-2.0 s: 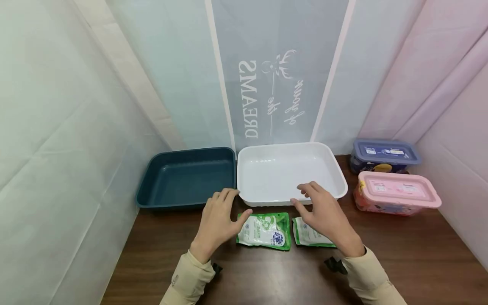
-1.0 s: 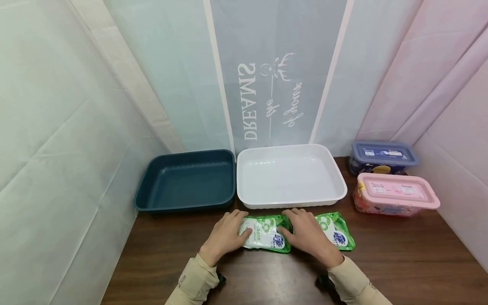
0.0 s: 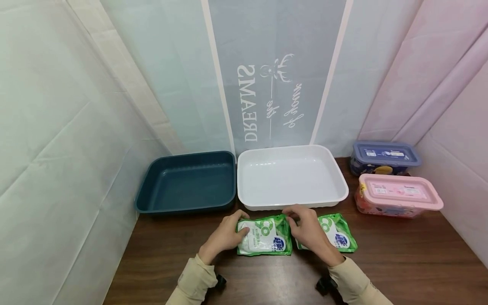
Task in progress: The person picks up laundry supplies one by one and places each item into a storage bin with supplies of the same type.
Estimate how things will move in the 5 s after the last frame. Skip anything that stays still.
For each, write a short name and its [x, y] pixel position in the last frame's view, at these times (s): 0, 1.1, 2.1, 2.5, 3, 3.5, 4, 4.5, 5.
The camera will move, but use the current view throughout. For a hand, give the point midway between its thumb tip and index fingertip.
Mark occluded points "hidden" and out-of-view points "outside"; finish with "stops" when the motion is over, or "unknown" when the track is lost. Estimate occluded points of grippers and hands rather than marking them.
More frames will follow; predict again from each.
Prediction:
green and white detergent pouch: [265, 236] [264, 236] [261, 219] [265, 216] [266, 212] [268, 212] [268, 211] [257, 201] [247, 193]
left hand: [253, 226] [254, 229] [250, 216] [253, 215] [259, 217] [263, 218] [261, 216] [249, 207] [238, 199]
right hand: [289, 218] [286, 215] [280, 215] [278, 218] [276, 217] [277, 215] [280, 211] [270, 209] [259, 201]

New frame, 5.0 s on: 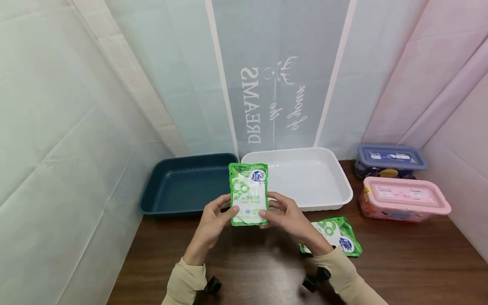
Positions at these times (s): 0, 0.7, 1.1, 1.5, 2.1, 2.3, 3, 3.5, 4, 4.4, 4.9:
green and white detergent pouch: [249, 195] [237, 184] [233, 179] [224, 175] [213, 170] [211, 169] [205, 165] [207, 169] [207, 174] [207, 176] [209, 178]
left hand: [241, 201] [228, 195] [223, 190] [213, 188] [203, 184] [201, 183] [196, 178] [198, 181] [198, 185] [200, 188] [202, 189]
right hand: [262, 203] [251, 195] [247, 189] [240, 184] [229, 180] [227, 178] [220, 175] [221, 178] [220, 184] [219, 187] [217, 190]

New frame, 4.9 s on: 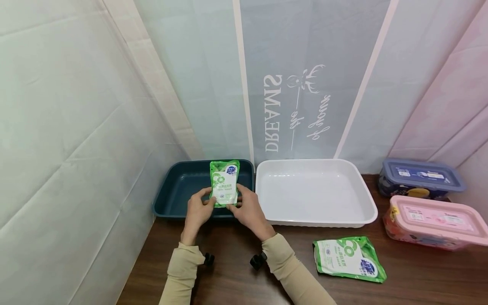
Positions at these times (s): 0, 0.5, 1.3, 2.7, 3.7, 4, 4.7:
green and white detergent pouch: [224, 184] [226, 186] [229, 188] [231, 193] stops
left hand: [217, 194] [219, 194] [224, 198] [225, 199] [232, 195] [235, 195] [244, 200]
right hand: [232, 196] [231, 198] [233, 202] [235, 205] [234, 196] [242, 192] [276, 197]

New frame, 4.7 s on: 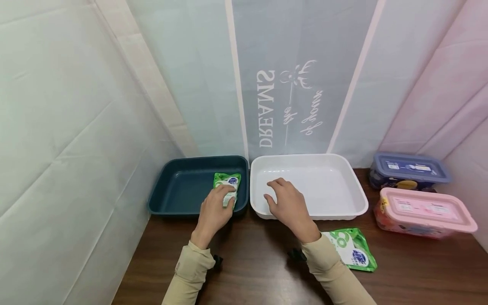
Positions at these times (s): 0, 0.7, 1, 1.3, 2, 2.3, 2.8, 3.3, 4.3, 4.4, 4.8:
green and white detergent pouch: [344, 248] [344, 248] [344, 248] [344, 248] [339, 248] [332, 248] [319, 246] [312, 248] stops
left hand: [239, 195] [253, 202] [264, 208] [270, 214] [276, 220] [282, 225] [289, 234] [294, 243] [292, 249] stops
right hand: [271, 192] [295, 205] [305, 214] [310, 222] [322, 242] [314, 245] [302, 246] [294, 246] [337, 248] stops

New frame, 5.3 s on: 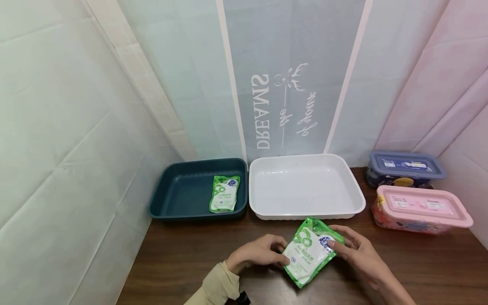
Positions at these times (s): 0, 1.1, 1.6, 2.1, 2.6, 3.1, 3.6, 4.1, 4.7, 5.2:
green and white detergent pouch: [312, 251] [304, 234] [290, 219] [278, 205] [260, 194] [243, 183] [224, 182] [202, 179] [193, 179] [190, 180]
left hand: [294, 263] [293, 248] [282, 234] [270, 218] [252, 203] [235, 193] [215, 193] [196, 191] [186, 190] [183, 190]
right hand: [333, 237] [316, 234] [304, 217] [291, 203] [272, 192] [255, 186] [236, 185] [217, 185] [208, 189] [203, 191]

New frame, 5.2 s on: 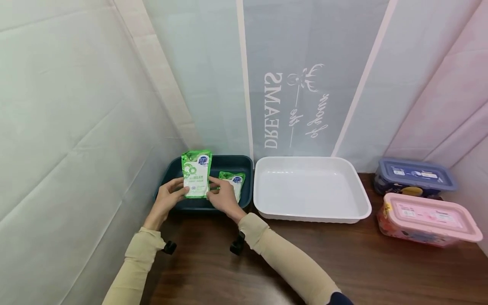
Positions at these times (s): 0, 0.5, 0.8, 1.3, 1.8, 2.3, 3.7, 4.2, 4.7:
green and white detergent pouch: [196, 175] [192, 178] [193, 180] [196, 183] [196, 185] [199, 189] stops
left hand: [188, 184] [184, 186] [184, 187] [188, 191] [188, 192] [189, 194] [190, 189] [203, 187] [224, 189]
right hand: [209, 186] [205, 190] [205, 193] [205, 200] [206, 202] [206, 201] [203, 192] [217, 190] [246, 185]

